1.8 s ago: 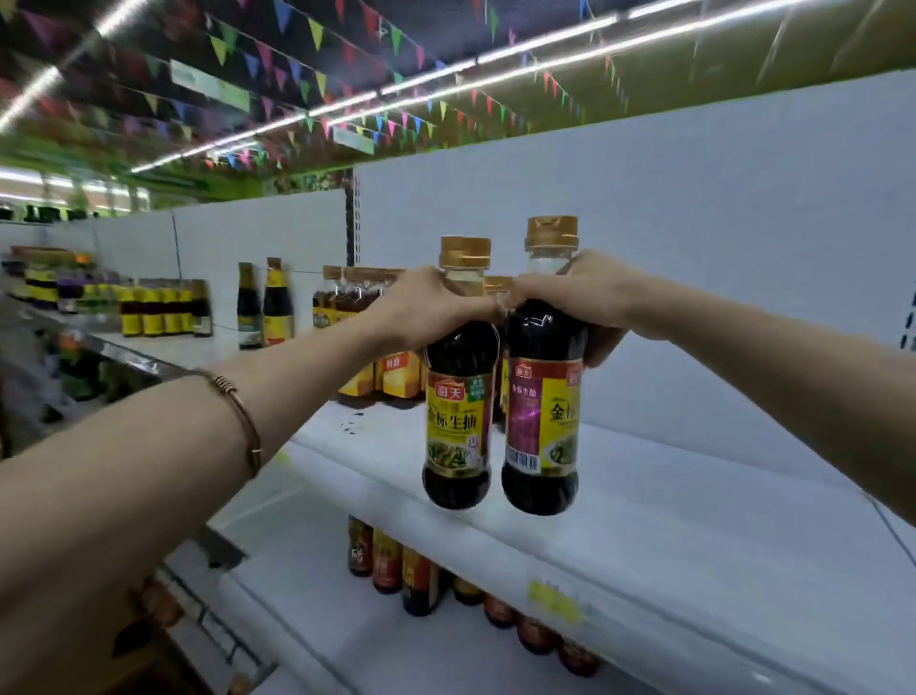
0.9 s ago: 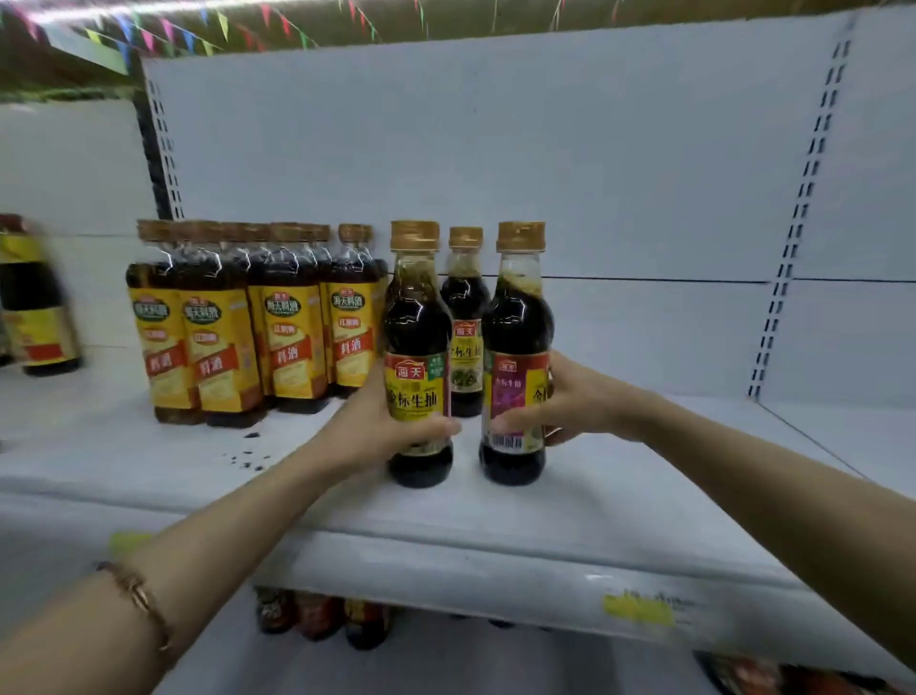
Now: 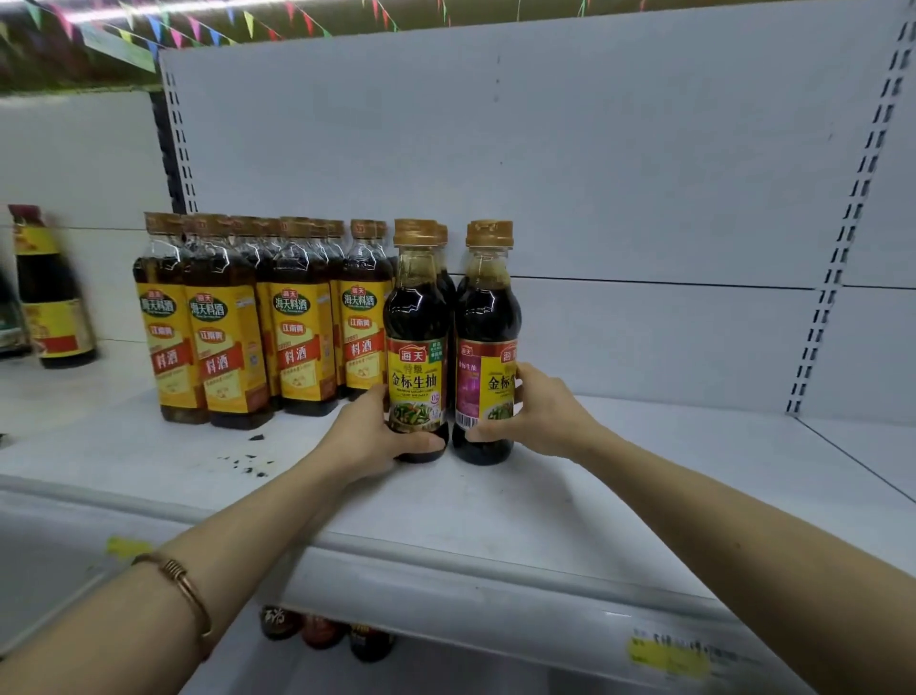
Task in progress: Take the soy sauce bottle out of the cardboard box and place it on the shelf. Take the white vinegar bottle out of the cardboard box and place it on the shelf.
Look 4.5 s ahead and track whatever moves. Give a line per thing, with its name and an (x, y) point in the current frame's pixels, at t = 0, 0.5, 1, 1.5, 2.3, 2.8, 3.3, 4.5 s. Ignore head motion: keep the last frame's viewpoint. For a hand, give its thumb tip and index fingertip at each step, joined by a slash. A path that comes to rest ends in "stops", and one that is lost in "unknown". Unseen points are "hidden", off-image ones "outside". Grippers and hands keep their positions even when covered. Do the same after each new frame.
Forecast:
left hand: (445, 438)/(413, 388) (445, 428)/(408, 385) (445, 424)/(408, 382) (445, 427)/(408, 385) (359, 504)/(364, 482) outside unknown
right hand: (463, 432)/(488, 376) (453, 421)/(496, 380) (450, 417)/(499, 383) (452, 409)/(508, 387) (398, 467)/(433, 448) unknown

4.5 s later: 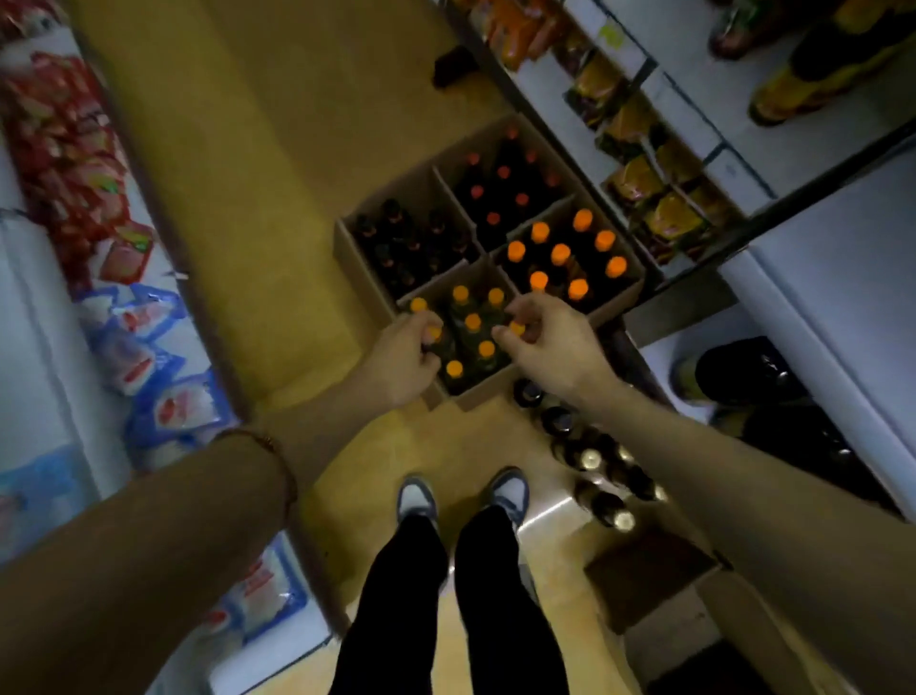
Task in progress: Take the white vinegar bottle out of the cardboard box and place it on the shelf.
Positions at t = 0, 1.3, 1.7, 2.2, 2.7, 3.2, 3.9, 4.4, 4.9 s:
clear white vinegar bottle with orange cap: (455, 377) (464, 378) (460, 385) (457, 352) (459, 264) hidden hidden hidden hidden
clear white vinegar bottle with orange cap: (487, 358) (487, 353) (490, 356) (502, 330) (558, 250) hidden hidden hidden hidden
left hand: (430, 353)/(437, 328) (463, 384)/(476, 363) (462, 388)/(476, 375) (480, 344)/(475, 345) (506, 234)/(495, 250) unknown
right hand: (495, 324)/(508, 306) (475, 361)/(472, 344) (469, 358)/(476, 347) (486, 316)/(490, 316) (538, 197)/(566, 232) unknown

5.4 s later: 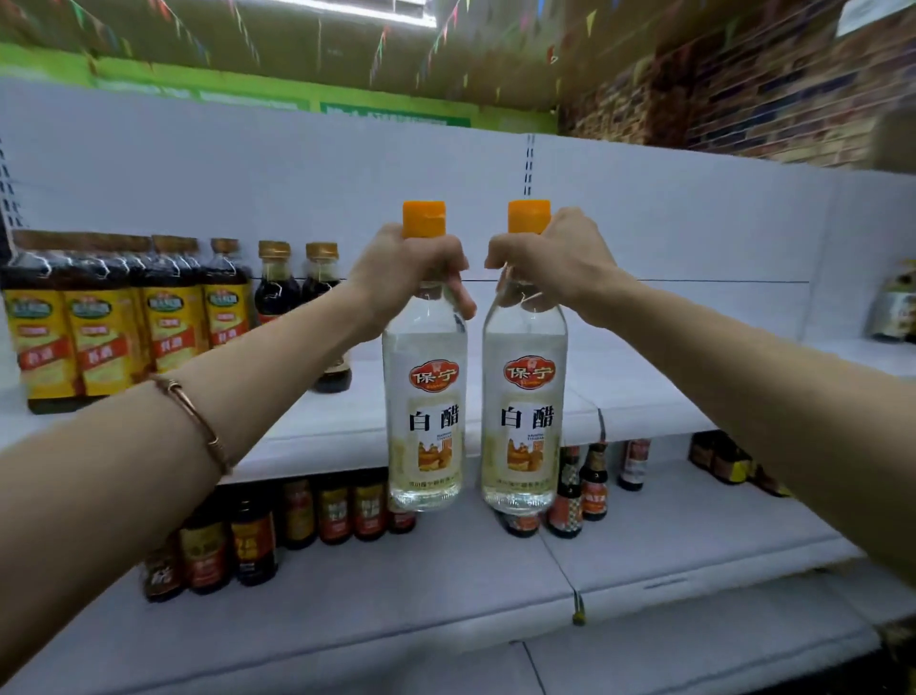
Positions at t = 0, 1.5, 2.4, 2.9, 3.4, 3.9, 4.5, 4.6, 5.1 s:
clear white vinegar bottle with orange cap: (425, 361) (412, 319) (400, 314) (386, 311) (371, 308) (369, 305) (378, 300) stops
clear white vinegar bottle with orange cap: (524, 363) (460, 315) (452, 311) (429, 310) (409, 305) (407, 304) (416, 298) stops
left hand: (460, 258)/(454, 274) (437, 267)/(427, 275) (434, 339)/(381, 309) (405, 346)/(378, 328) (387, 341)/(366, 329) (388, 337)/(362, 325) (394, 339)/(383, 336) (400, 336)/(390, 334) (363, 400)/(371, 391)
right hand: (489, 257)/(505, 276) (440, 260)/(441, 282) (435, 324)/(437, 307) (423, 337)/(434, 324) (401, 328)/(410, 321) (401, 329)/(416, 317) (415, 307)/(423, 307) (421, 306)/(424, 308) (374, 358)/(371, 367)

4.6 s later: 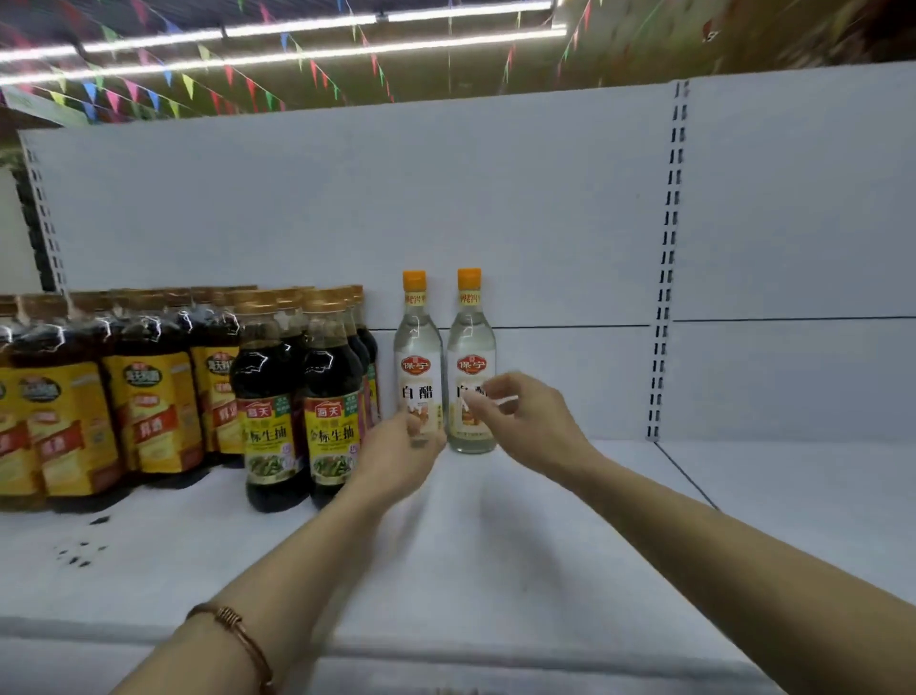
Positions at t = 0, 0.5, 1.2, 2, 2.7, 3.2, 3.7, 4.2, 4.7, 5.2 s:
left hand: (440, 431)/(430, 425) (224, 689)/(242, 670) unknown
right hand: (467, 390)/(480, 387) (183, 648)/(217, 633) unknown

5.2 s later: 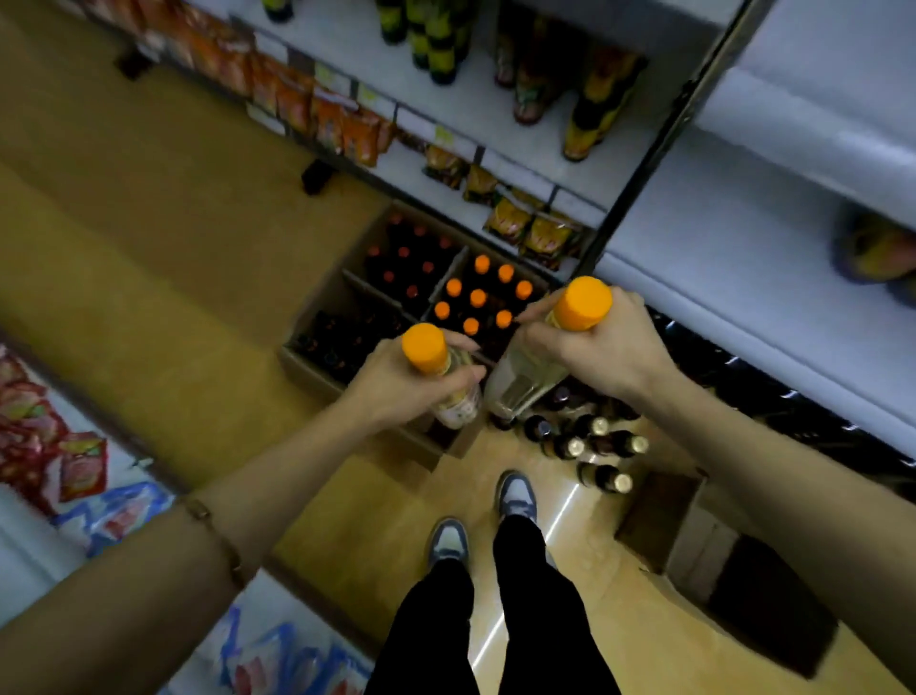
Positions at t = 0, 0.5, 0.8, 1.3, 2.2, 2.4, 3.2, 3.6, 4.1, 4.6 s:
left hand: (481, 371)/(479, 347) outside unknown

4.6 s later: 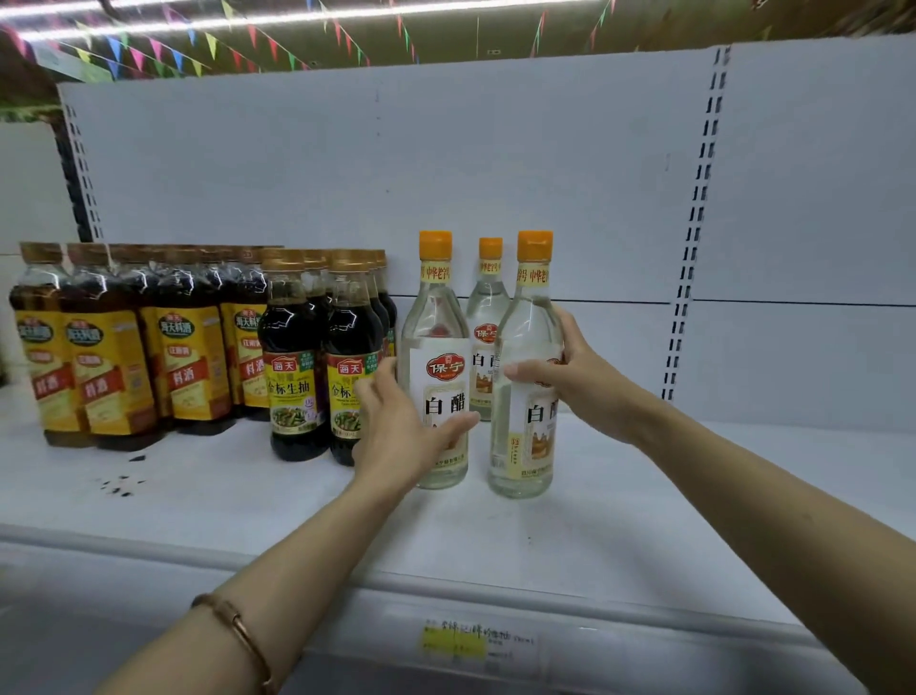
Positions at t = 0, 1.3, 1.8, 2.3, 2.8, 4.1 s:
clear white vinegar bottle with orange cap: (435, 364) (432, 342) (433, 339) (432, 339) (394, 358) hidden
clear white vinegar bottle with orange cap: (527, 368) (490, 342) (491, 339) (490, 340) (455, 358) hidden
left hand: (476, 413)/(392, 351) (455, 386)/(393, 338) (453, 383)/(406, 343) (462, 379)/(405, 352) (352, 464)/(366, 453) unknown
right hand: (500, 371)/(522, 303) (459, 348)/(507, 293) (460, 347)/(508, 293) (457, 358)/(530, 315) (373, 414)/(401, 418) unknown

